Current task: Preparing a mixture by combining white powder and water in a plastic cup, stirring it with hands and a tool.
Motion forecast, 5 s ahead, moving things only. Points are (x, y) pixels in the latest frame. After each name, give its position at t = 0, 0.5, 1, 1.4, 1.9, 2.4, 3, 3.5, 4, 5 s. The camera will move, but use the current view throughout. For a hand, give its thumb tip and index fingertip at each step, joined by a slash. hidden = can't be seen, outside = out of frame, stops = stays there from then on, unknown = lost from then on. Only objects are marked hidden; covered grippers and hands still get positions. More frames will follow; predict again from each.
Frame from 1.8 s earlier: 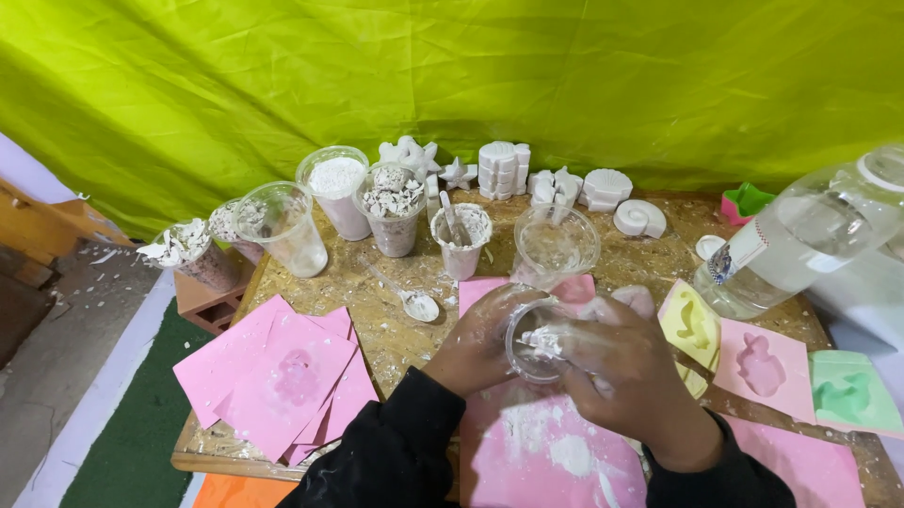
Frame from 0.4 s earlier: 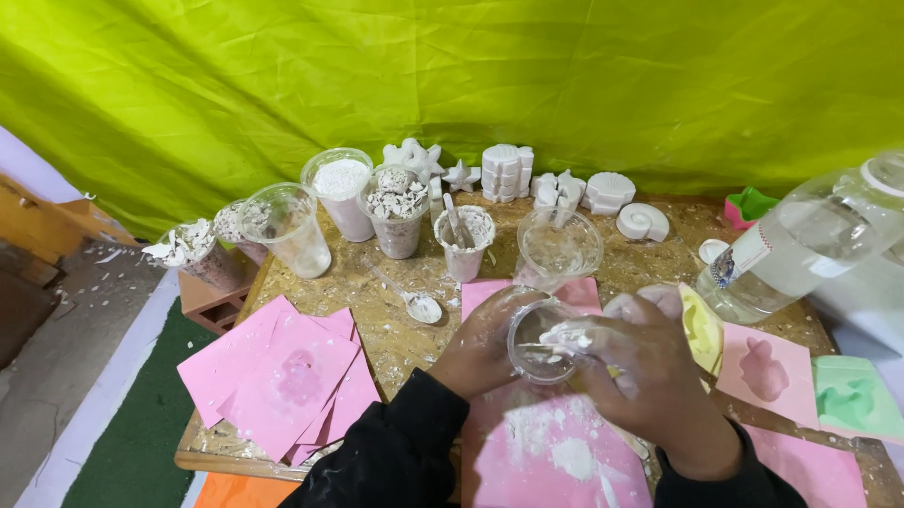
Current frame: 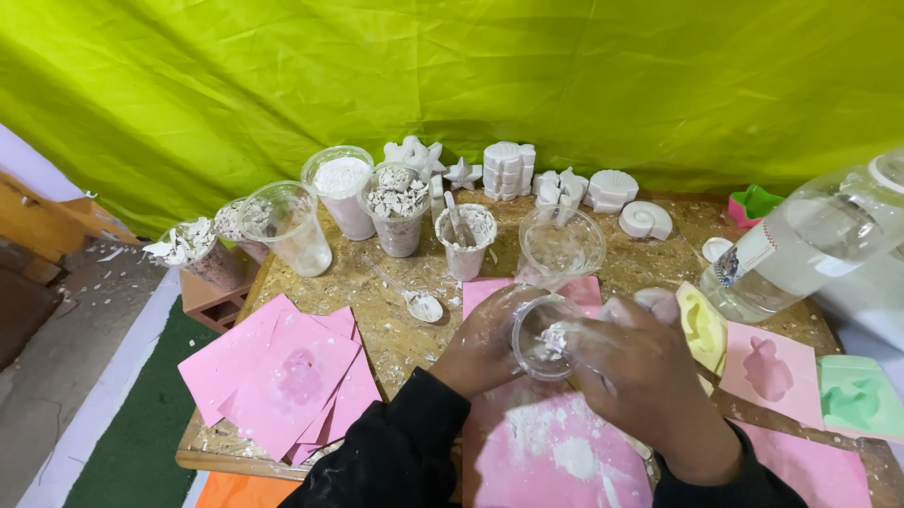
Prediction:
plaster-coated stirring stick: (548, 349) (542, 347) (556, 334) (547, 339) (553, 340) (546, 343) (549, 325) (558, 331) (551, 341) (550, 337)
right hand: (581, 354)/(571, 347) (573, 348)/(566, 346) (584, 340)/(574, 343) (570, 351)/(564, 346) (586, 351)/(566, 335) (576, 345)/(564, 336) (590, 333)/(592, 319) (589, 335)/(585, 342) (585, 349)/(568, 341) (599, 344)/(591, 334)

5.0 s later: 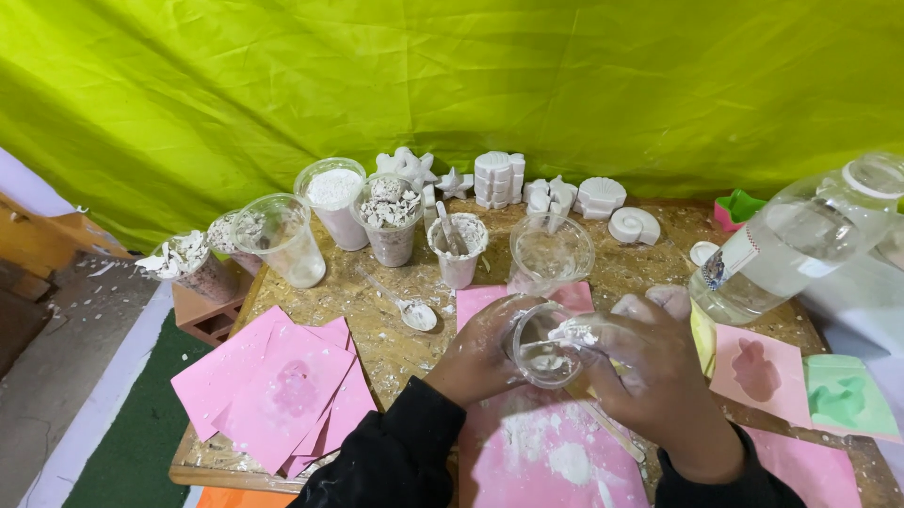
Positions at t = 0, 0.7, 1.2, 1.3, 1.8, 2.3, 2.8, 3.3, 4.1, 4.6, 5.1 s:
plaster-coated stirring stick: (545, 343) (554, 341) (558, 343) (555, 352) (547, 341) (553, 350) (540, 351) (544, 355) (550, 344) (553, 360) (553, 360)
left hand: (559, 368)/(556, 309) (559, 370)/(558, 309) (561, 376)/(561, 309) (561, 380)/(559, 311) (560, 377)/(558, 308) (561, 380)/(556, 308) (560, 378)/(553, 304) (556, 380)/(561, 316) (561, 384)/(555, 305) (559, 391)/(558, 303) (552, 376)/(564, 319)
right hand: (593, 350)/(584, 340) (582, 343)/(574, 324) (582, 344)/(593, 351) (569, 350)/(560, 342) (594, 349)/(595, 346) (571, 351)/(564, 342) (564, 361)/(568, 348) (561, 357)/(556, 353) (599, 351)/(605, 334) (581, 362)/(583, 354) (569, 371)/(563, 355)

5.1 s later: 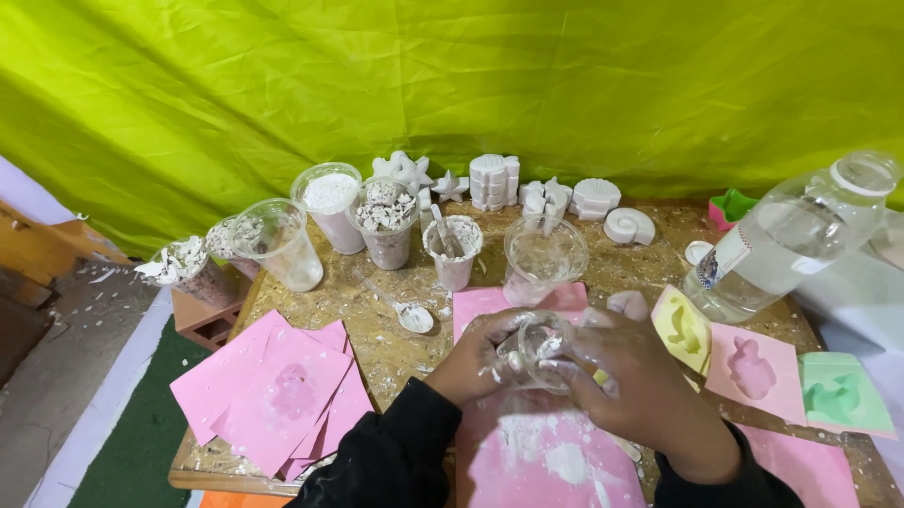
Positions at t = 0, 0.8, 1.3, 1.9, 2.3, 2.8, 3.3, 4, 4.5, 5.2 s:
small clear plastic mixing cup: (542, 353) (541, 367) (543, 344) (542, 343) (540, 333) stops
plaster-coated stirring stick: (547, 360) (542, 354) (562, 340) (561, 340) (560, 335) stops
large clear water bottle: (787, 240) (787, 240) (791, 237) (773, 227) (704, 246) (645, 266) (644, 269) (645, 270) stops
left hand: (545, 376)/(557, 319) (553, 395)/(545, 321) (555, 388)/(545, 306) (555, 384)/(547, 306) (550, 378)/(535, 294) (549, 391)/(536, 296) (544, 391)/(533, 292) stops
right hand: (563, 370)/(557, 355) (570, 371)/(567, 363) (748, 246)/outside (707, 214)/(829, 212) (652, 254)/(764, 219) (625, 280)/(695, 244) (608, 303)/(677, 254) (631, 295)/(673, 264) (624, 313)/(678, 261) (632, 314)/(709, 295)

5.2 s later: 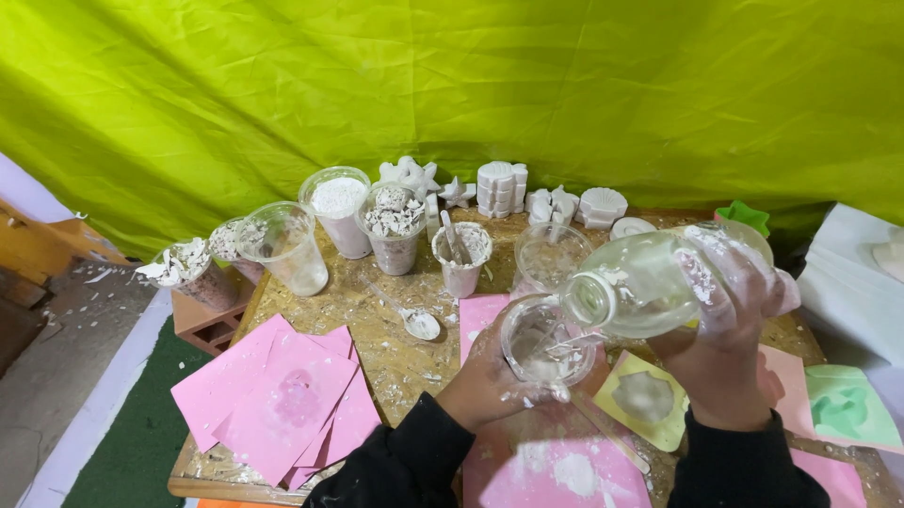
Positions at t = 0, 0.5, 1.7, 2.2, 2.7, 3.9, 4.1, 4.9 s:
small clear plastic mixing cup: (548, 343) (559, 363) stops
plaster-coated stirring stick: (571, 343) (582, 361) (578, 351) (560, 361) (555, 361) (558, 354) (565, 368) (560, 369)
large clear water bottle: (664, 279) (796, 240) (806, 245) stops
left hand: (557, 400)/(543, 298) (577, 411)/(568, 319) (579, 391)/(567, 316) (588, 391)/(582, 318) (584, 395)/(571, 305) (583, 386)/(573, 318) (584, 386)/(576, 321) (585, 394)/(572, 306)
right hand: (642, 322)/(723, 305) (721, 242)/(871, 229) (601, 354)/(595, 350) (591, 377)/(590, 365) (575, 371)/(569, 361) (583, 360)/(583, 355) (574, 370)/(571, 360) (575, 370)/(568, 362)

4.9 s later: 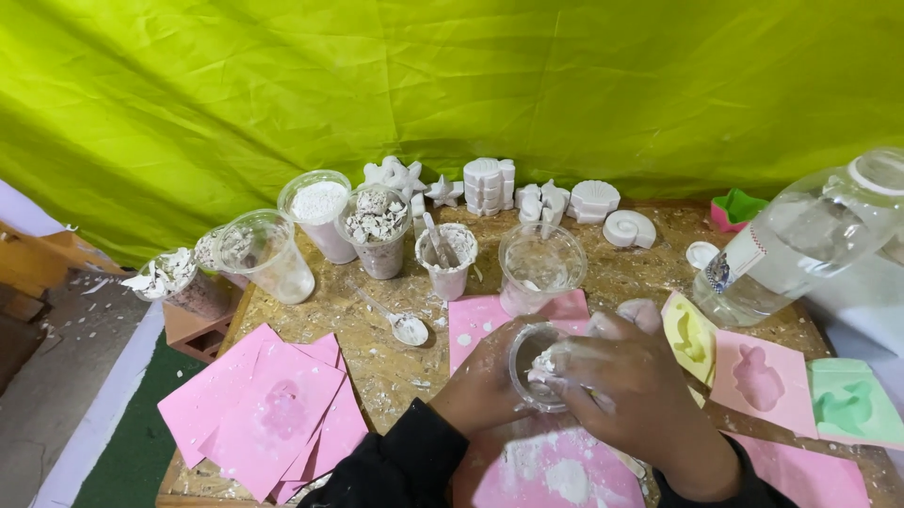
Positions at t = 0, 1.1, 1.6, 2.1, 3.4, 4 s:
small clear plastic mixing cup: (544, 367) (542, 352) (483, 311) (509, 320) (546, 365) (543, 363)
plaster-coated stirring stick: (545, 377) (554, 364) (505, 312) (534, 323) (571, 375) hidden
large clear plastic cup with powder residue: (540, 267) (540, 267) (540, 267) (560, 270) (554, 277) (547, 301)
left hand: (570, 404)/(557, 311) (567, 396)/(561, 317) (519, 357)/(487, 295) (523, 378)/(504, 303) (553, 416)/(560, 321) (548, 410)/(558, 330)
right hand: (561, 378)/(554, 369) (567, 369)/(577, 319) (572, 302)/(579, 291) (577, 291)/(593, 290) (598, 332)/(646, 316) (597, 377)/(614, 372)

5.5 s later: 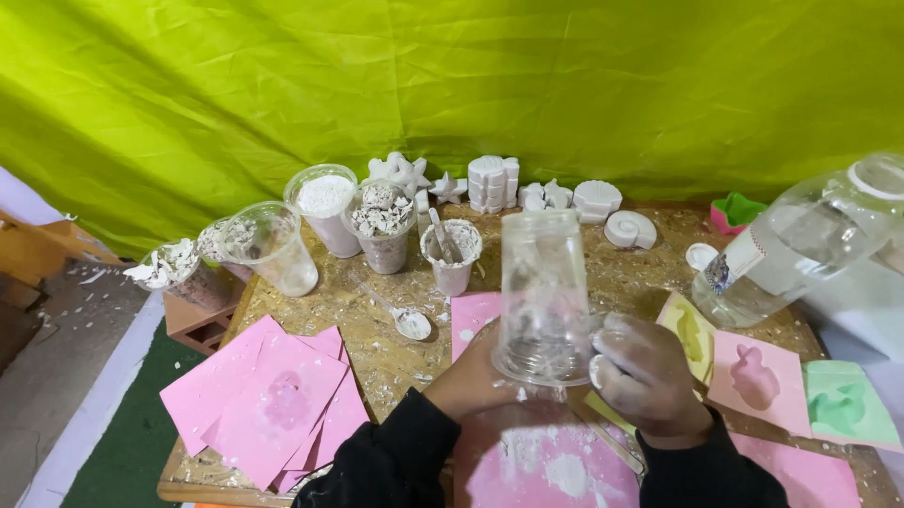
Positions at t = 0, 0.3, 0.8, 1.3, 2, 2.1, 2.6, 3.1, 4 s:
plaster-coated stirring stick: hidden hidden (577, 384) (573, 375) (565, 361) (562, 357) (548, 345) (554, 345) (549, 352)
large clear plastic cup with powder residue: (544, 298) (546, 297) (582, 268) (584, 270) (570, 243) stops
left hand: (559, 398)/(560, 308) (559, 393)/(562, 307) (564, 420)/(575, 343) (565, 399)/(565, 328) (565, 385)/(559, 319) (567, 387)/(555, 318) (566, 368)/(551, 308) (570, 381)/(558, 318) (570, 384)/(558, 311)
right hand: (592, 353)/(608, 376) (594, 357)/(608, 366) (610, 263)/(638, 287) (599, 250)/(632, 243) (603, 252)/(643, 221) (617, 248)/(678, 213) (578, 345)/(560, 344) (566, 346)/(559, 351) (554, 351)/(556, 345)

